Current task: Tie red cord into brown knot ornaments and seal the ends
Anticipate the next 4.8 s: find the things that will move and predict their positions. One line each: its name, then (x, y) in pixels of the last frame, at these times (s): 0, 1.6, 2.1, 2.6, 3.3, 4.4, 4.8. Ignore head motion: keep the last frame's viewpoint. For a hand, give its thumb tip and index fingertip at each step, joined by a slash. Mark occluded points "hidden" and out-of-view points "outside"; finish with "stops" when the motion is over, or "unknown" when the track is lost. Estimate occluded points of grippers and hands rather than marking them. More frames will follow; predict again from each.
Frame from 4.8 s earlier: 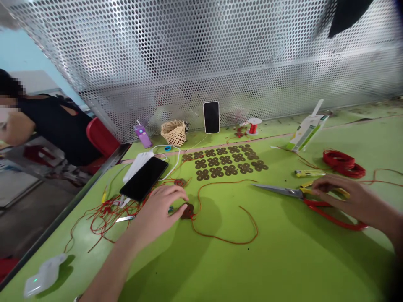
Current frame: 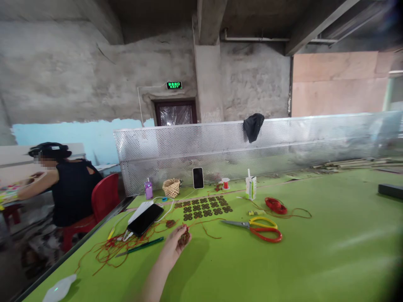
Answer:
length of red cord: (203, 223) (201, 236) (195, 231) (194, 236) (199, 239) stops

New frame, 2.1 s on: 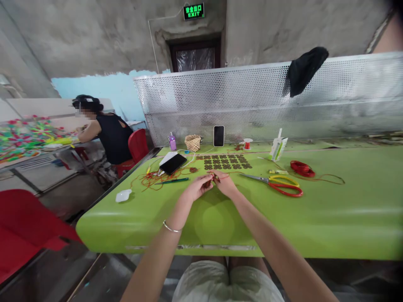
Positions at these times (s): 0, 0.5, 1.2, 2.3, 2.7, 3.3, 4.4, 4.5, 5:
length of red cord: (213, 175) (212, 178) (216, 180) (220, 181) (218, 181) stops
right hand: (214, 179)/(207, 171) (211, 184)/(208, 187) (214, 174)/(215, 182) (221, 170)/(220, 176) (228, 166)/(219, 172) (218, 176)/(216, 176) (216, 179)/(218, 184) (216, 179)/(218, 184) (216, 180)/(215, 180)

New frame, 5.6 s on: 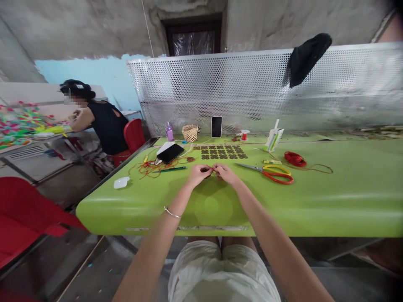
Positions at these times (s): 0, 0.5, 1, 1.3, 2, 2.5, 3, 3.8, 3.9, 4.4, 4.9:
brown knot ornament: (205, 170) (205, 169) (206, 170) (205, 169) (205, 171) (204, 169) (205, 173) (209, 175) (209, 175) (197, 167) (184, 165)
length of red cord: (213, 169) (214, 169) (216, 170) (218, 168) (212, 168) (214, 170) (214, 169) (217, 171) (217, 171) (211, 171) (202, 169)
left hand: (216, 170)/(213, 174) (214, 168)/(213, 171) (216, 170)/(214, 173) (216, 169)/(214, 172) (213, 165)/(212, 169) (214, 168)/(212, 171) (214, 167)/(213, 172) (218, 174)/(215, 178) (218, 175)/(216, 177) (200, 157)/(202, 156) (181, 154)/(182, 153)
right hand: (210, 167)/(210, 169) (214, 162)/(212, 168) (217, 162)/(213, 155) (226, 157)/(224, 151) (213, 167)/(211, 169) (215, 163)/(216, 170) (215, 166)/(215, 167) (218, 160)/(216, 164) (217, 159)/(216, 164) (221, 162)/(220, 156) (214, 168)/(217, 177)

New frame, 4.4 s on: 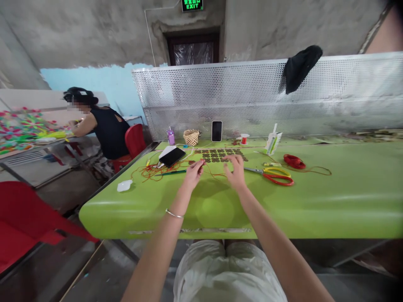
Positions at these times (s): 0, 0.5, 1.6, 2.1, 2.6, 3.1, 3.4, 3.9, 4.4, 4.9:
brown knot ornament: (200, 169) (187, 168) (195, 170) (181, 169) (194, 170) (194, 170) (189, 168) (205, 176) (198, 169) (199, 170)
length of red cord: (213, 174) (204, 172) (216, 162) (203, 168) (216, 164) (213, 166) (205, 173) (219, 167) (213, 170) (209, 175)
left hand: (202, 160)/(204, 159) (183, 157)/(185, 157) (201, 162)/(199, 163) (179, 158)/(179, 155) (198, 162)/(195, 161) (199, 162)/(197, 162) (190, 158)/(192, 158) (212, 173)/(210, 174) (203, 162)/(204, 163) (201, 162)/(201, 161)
right hand: (223, 165)/(222, 159) (216, 170)/(220, 179) (239, 155)/(237, 156) (221, 169)/(224, 174) (242, 157)/(235, 168) (226, 164)/(225, 169) (215, 178)/(219, 186) (231, 159)/(223, 165) (217, 172)/(222, 181) (215, 178)/(219, 187)

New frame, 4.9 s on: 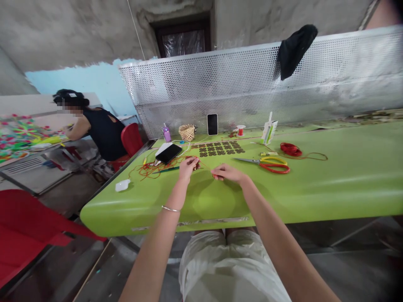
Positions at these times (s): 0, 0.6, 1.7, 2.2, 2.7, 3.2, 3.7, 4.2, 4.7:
brown knot ornament: (195, 165) (197, 166) (202, 169) (200, 168) (198, 166) (199, 166) (208, 171) stops
length of red cord: (205, 169) (207, 166) (209, 166) (208, 165) (208, 165) (214, 160) (213, 166) stops
left hand: (196, 157)/(197, 156) (199, 158)/(200, 158) (209, 164)/(208, 164) (205, 160)/(204, 160) (199, 157)/(201, 156) (201, 158)/(202, 159) (214, 168)/(213, 166) stops
right hand: (211, 171)/(215, 180) (211, 169)/(211, 174) (210, 171)/(208, 170) (211, 172)/(207, 170) (211, 172)/(206, 166) (228, 155)/(227, 153) (214, 164)/(211, 164) (215, 163)/(213, 166) (213, 165)/(213, 167)

